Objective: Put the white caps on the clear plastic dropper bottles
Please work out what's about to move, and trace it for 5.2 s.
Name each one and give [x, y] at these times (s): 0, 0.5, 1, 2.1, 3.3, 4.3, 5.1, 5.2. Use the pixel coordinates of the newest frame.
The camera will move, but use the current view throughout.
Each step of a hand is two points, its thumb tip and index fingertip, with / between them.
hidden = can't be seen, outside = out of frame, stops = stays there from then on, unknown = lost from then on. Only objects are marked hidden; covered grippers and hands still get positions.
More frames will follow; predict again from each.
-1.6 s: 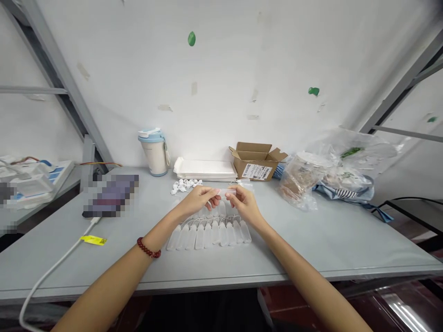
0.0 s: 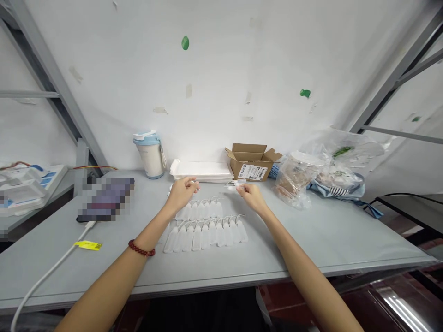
clear plastic dropper bottle: [219, 209] [219, 209] [219, 209] [220, 210] [222, 194] [217, 193] stops
white bottle cap: hidden hidden hidden [198, 190] [197, 188] [213, 188] stops
left hand: [200, 181]/[198, 178] [198, 182]/[197, 178] [186, 183]/[190, 182] [196, 191]/[202, 196] [198, 189]/[200, 190] [214, 186]/[215, 191] [217, 188]/[218, 195] [217, 188]/[218, 194]
right hand: [237, 187]/[242, 195] [244, 193]/[248, 192] [246, 192]/[248, 188] [221, 208]/[218, 212] [222, 202]/[219, 205] [220, 206]/[215, 207] [220, 197]/[224, 197] [220, 197]/[224, 196]

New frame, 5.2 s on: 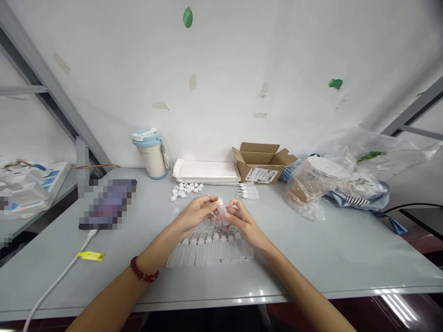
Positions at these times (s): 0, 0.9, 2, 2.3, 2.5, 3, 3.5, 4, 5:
left hand: [223, 202]/[223, 207] [222, 204]/[225, 208] [222, 206]/[225, 199] [223, 207]/[224, 205] [222, 207]/[224, 201] [224, 207]/[221, 210] [225, 210]/[223, 217] [221, 204]/[221, 206] [222, 204]/[221, 212]
right hand: [226, 213]/[230, 210] [226, 215]/[229, 211] [226, 214]/[229, 211] [227, 214]/[229, 211] [227, 215]/[229, 211] [226, 215]/[228, 209] [225, 220]/[227, 210] [223, 216]/[230, 206] [231, 205]/[234, 205]

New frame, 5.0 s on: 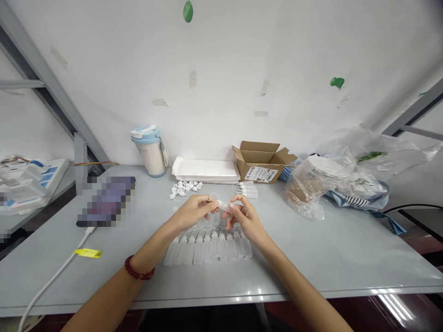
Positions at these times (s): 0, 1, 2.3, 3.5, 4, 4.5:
clear plastic dropper bottle: [226, 207] [226, 210] [227, 206] [254, 197] [257, 201] [257, 201]
white bottle cap: [219, 204] [219, 207] [220, 206] [246, 196] [248, 199] [248, 199]
left hand: [220, 202]/[220, 211] [221, 205]/[218, 215] [221, 202]/[218, 215] [184, 189]/[186, 194] [180, 191]/[185, 193] [181, 195]/[186, 190]
right hand: [230, 203]/[233, 203] [229, 206]/[230, 207] [229, 207]/[227, 204] [256, 197]/[254, 194] [255, 201]/[254, 198] [255, 202]/[253, 198]

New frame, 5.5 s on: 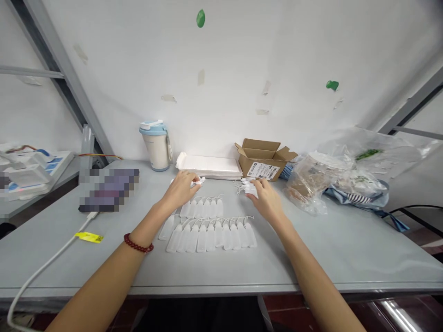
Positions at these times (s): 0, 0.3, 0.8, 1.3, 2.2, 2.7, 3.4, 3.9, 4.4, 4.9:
clear plastic dropper bottle: [219, 208] [219, 208] [222, 207] [230, 194] stops
white bottle cap: [197, 182] [211, 184] [214, 189] [217, 186] [223, 187] [223, 189] [223, 192] stops
left hand: [200, 184]/[200, 183] [216, 184]/[215, 181] [220, 190]/[217, 187] [219, 184]/[219, 184] [225, 186]/[225, 186] [225, 187]/[222, 188] [227, 189]/[219, 198] [226, 190]/[226, 187] [226, 191]/[223, 196] [226, 191]/[222, 198]
right hand: [248, 193]/[248, 183] [222, 213]/[218, 209] [221, 211]/[218, 209] [229, 201]/[224, 198] [230, 199]/[230, 201] [233, 194]/[235, 197] [232, 195]/[235, 198] [234, 193]/[235, 198] [230, 196]/[232, 196] [233, 192]/[234, 196]

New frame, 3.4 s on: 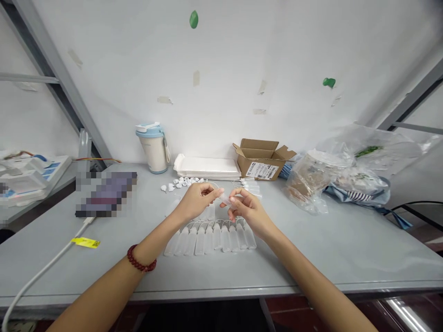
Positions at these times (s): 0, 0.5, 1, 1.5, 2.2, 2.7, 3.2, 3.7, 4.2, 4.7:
left hand: [224, 191]/[217, 200] [224, 192]/[224, 189] [224, 193]/[221, 198] [224, 193]/[220, 200] [225, 199]/[227, 204] [222, 193]/[222, 200] [225, 201]/[220, 205] [226, 197]/[223, 208] [229, 198]/[224, 209] [227, 192]/[222, 209]
right hand: [230, 197]/[232, 200] [231, 195]/[233, 200] [228, 198]/[230, 197] [230, 194]/[232, 197] [231, 195]/[232, 196] [229, 198]/[231, 195] [233, 193]/[232, 197] [236, 192]/[235, 195] [236, 190]/[241, 199] [233, 195]/[232, 201]

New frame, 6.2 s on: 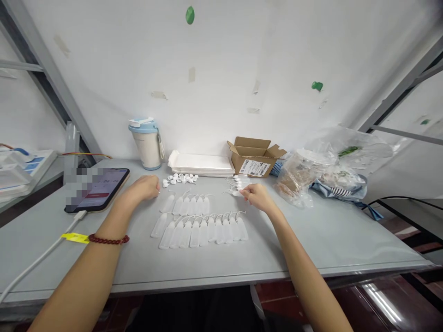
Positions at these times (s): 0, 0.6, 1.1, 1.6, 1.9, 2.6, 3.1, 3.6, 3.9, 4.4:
clear plastic dropper bottle: [206, 206] [206, 206] [206, 206] [206, 206] [206, 206] [209, 204] [220, 191] [216, 195] stops
white bottle cap: [157, 188] [165, 188] [166, 187] [170, 184] [187, 182] [196, 182] [205, 186] [211, 186] stops
left hand: [153, 195]/[157, 194] [160, 195]/[167, 192] [162, 195]/[163, 191] [166, 190]/[170, 189] [188, 184]/[192, 181] [199, 187]/[203, 185] [209, 188]/[205, 184] [212, 188]/[212, 183] stops
right hand: [241, 190]/[244, 199] [248, 198]/[250, 195] [252, 198]/[253, 192] [242, 190]/[241, 189] [214, 204]/[209, 204] [213, 204]/[209, 208] [219, 199]/[214, 196] [217, 205]/[211, 202] [220, 206]/[213, 204] [223, 196]/[218, 200]

